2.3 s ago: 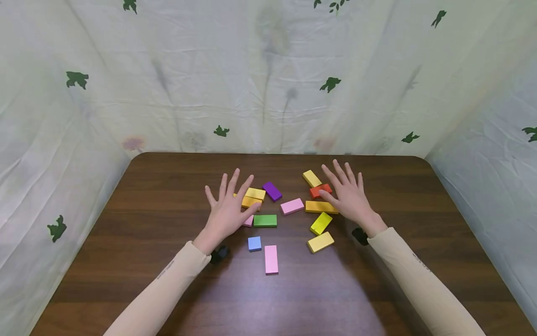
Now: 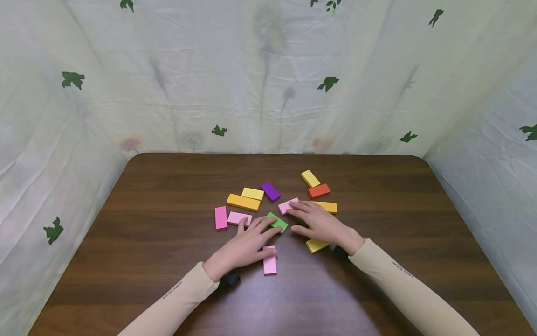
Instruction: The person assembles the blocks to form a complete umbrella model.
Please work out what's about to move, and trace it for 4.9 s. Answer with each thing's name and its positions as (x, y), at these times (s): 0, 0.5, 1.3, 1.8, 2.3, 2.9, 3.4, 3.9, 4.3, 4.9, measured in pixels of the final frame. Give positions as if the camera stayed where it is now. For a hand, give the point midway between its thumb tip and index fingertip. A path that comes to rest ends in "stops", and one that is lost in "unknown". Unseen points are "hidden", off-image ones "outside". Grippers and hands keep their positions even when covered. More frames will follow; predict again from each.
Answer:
green block: (278, 222) (281, 225) (286, 228) (289, 233) stops
left hand: (272, 239) (276, 244) (276, 248) (278, 250) (277, 249) (276, 240) stops
right hand: (282, 220) (281, 220) (280, 219) (282, 221) (283, 223) (285, 219) (284, 207) (274, 197) (275, 199) (283, 201)

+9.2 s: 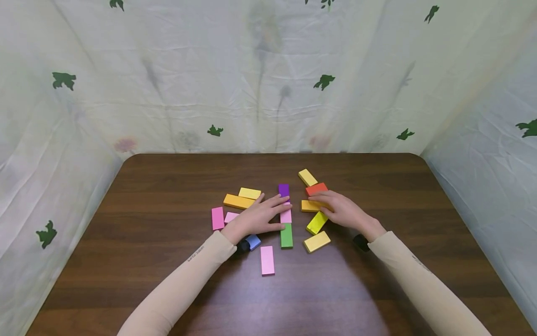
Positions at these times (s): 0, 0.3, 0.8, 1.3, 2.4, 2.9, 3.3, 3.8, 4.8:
long orange block: (313, 206) (316, 206) (317, 206) (317, 206) (305, 191) (298, 185) (294, 182) stops
right hand: (306, 205) (310, 207) (312, 208) (312, 208) (301, 192) (294, 186) (290, 182) stops

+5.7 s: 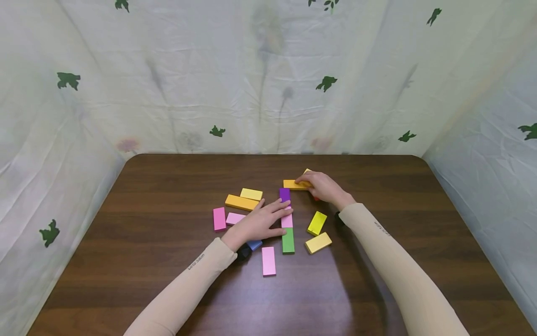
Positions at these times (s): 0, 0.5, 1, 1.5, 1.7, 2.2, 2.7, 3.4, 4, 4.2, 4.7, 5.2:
long orange block: (242, 203) (242, 203) (242, 203) (242, 203) (242, 203) (246, 205) (245, 207) (242, 213) (246, 212) (249, 208) (258, 196) (263, 186)

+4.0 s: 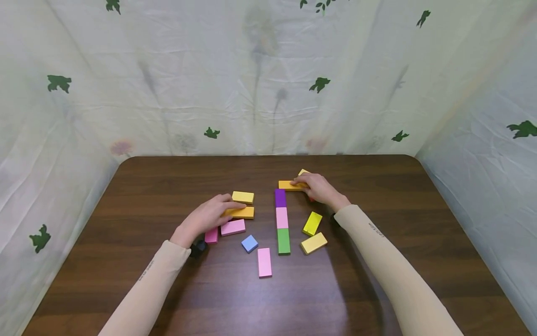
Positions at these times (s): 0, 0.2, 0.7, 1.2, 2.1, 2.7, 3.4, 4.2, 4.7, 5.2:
long orange block: (239, 213) (241, 209) (250, 198) (256, 187) (265, 185) (269, 185) (269, 185) (265, 184) stops
left hand: (231, 213) (233, 210) (242, 199) (247, 189) (257, 184) (261, 190) (262, 192) (264, 192) (268, 193) (270, 193)

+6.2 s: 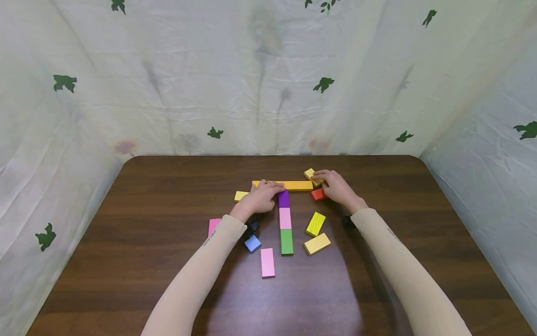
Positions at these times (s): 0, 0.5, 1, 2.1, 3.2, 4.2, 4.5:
red block: (318, 195) (318, 195) (318, 195) (318, 195) (323, 198) (320, 184) (317, 177)
right hand: (310, 181) (311, 182) (312, 183) (312, 185) (315, 199) (313, 185) (310, 180)

